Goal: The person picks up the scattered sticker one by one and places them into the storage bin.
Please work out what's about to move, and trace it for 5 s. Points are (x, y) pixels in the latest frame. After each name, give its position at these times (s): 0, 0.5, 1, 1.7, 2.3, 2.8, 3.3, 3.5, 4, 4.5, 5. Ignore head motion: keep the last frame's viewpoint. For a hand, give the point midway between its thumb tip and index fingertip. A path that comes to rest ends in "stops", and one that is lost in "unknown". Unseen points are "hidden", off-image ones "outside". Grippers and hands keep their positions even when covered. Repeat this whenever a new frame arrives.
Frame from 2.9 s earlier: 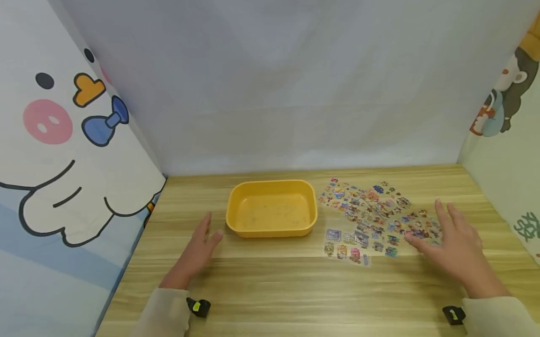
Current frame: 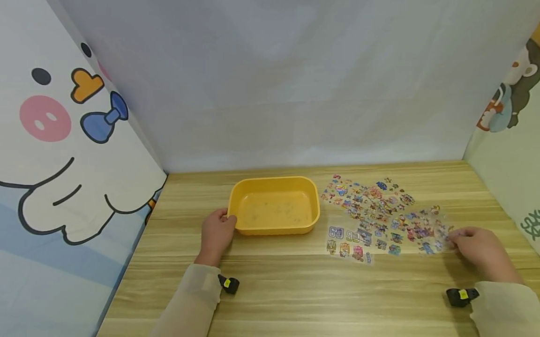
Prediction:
clear sticker sheet with small brown figures: (424, 226) (425, 211) (389, 195) (338, 194) (303, 195) (279, 199) (278, 202) (277, 205) (265, 211) stops
right hand: (440, 233) (439, 220) (396, 205) (347, 196) (317, 188) (290, 189) (284, 191) (284, 190) (290, 191) (307, 189) (333, 188)

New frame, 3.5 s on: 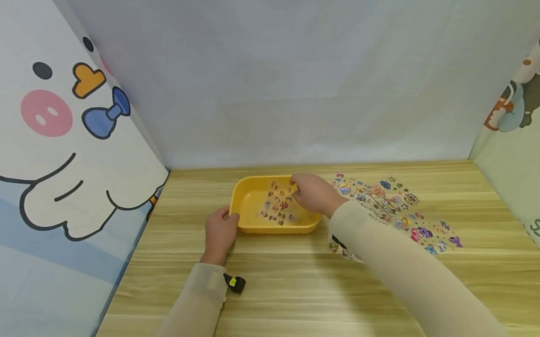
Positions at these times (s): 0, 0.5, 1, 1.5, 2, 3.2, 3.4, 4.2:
clear sticker sheet with small brown figures: (279, 204) (267, 210) stops
right hand: (287, 189) (292, 190) (310, 188) (337, 187) (376, 194) (433, 228) (436, 230) (442, 238)

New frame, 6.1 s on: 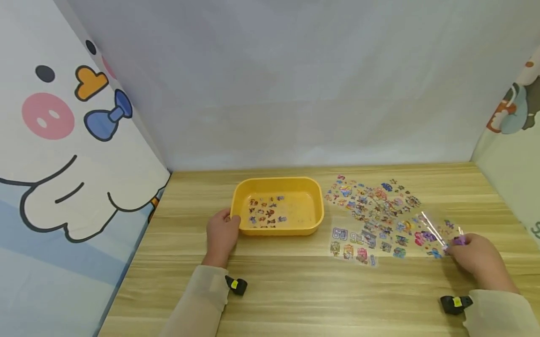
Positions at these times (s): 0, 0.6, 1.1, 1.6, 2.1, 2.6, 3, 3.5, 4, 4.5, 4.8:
clear sticker sheet with pink and purple ponies: (433, 235) (429, 225) (424, 217) (399, 209) (373, 202) (346, 190) (330, 191) (309, 192) (288, 193) (282, 201) (285, 207)
right hand: (439, 243) (438, 236) (425, 230) (404, 220) (381, 211) (355, 200) (337, 200) (314, 198) (295, 200) (288, 206) (288, 206)

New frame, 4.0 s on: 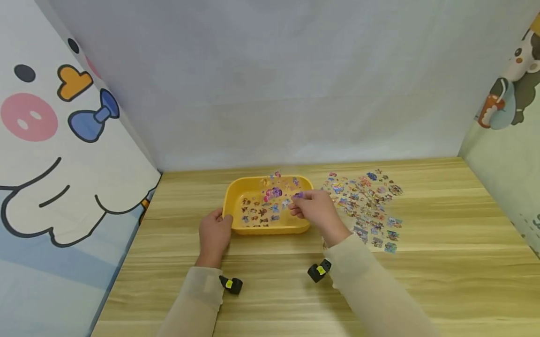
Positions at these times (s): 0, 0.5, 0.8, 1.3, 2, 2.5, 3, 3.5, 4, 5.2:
clear sticker sheet with pink and purple ponies: (281, 192) (275, 199) (277, 205) (259, 211) stops
right hand: (287, 198) (280, 205) (280, 205) (290, 203) (323, 201) (354, 202) (371, 204) (373, 211) (380, 215) (381, 222)

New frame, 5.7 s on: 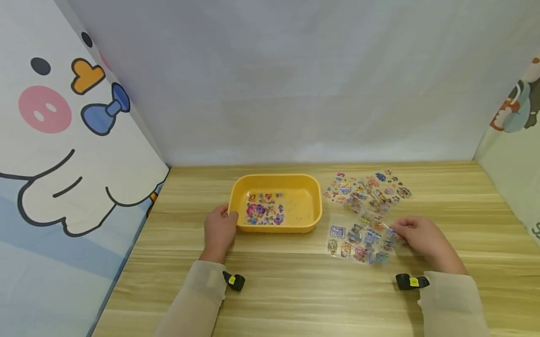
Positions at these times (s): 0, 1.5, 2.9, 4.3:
clear sticker sheet with blue cartoon characters: (372, 238) (331, 222) (280, 200) (274, 209)
right hand: (382, 224) (340, 203) (291, 183) (299, 177)

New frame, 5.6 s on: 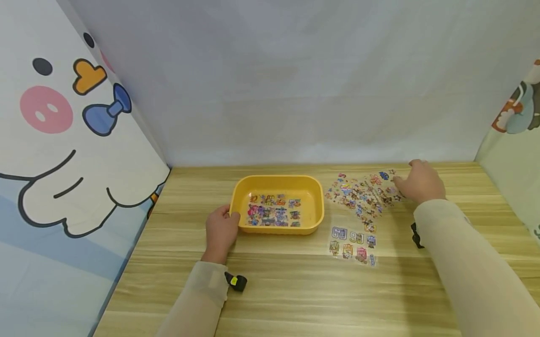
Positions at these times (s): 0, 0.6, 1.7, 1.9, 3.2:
clear sticker sheet with seashell designs: (386, 186) (387, 187) (388, 185) (385, 184) (372, 178)
right hand: (391, 172) (390, 189) (390, 197) (391, 192) (370, 191)

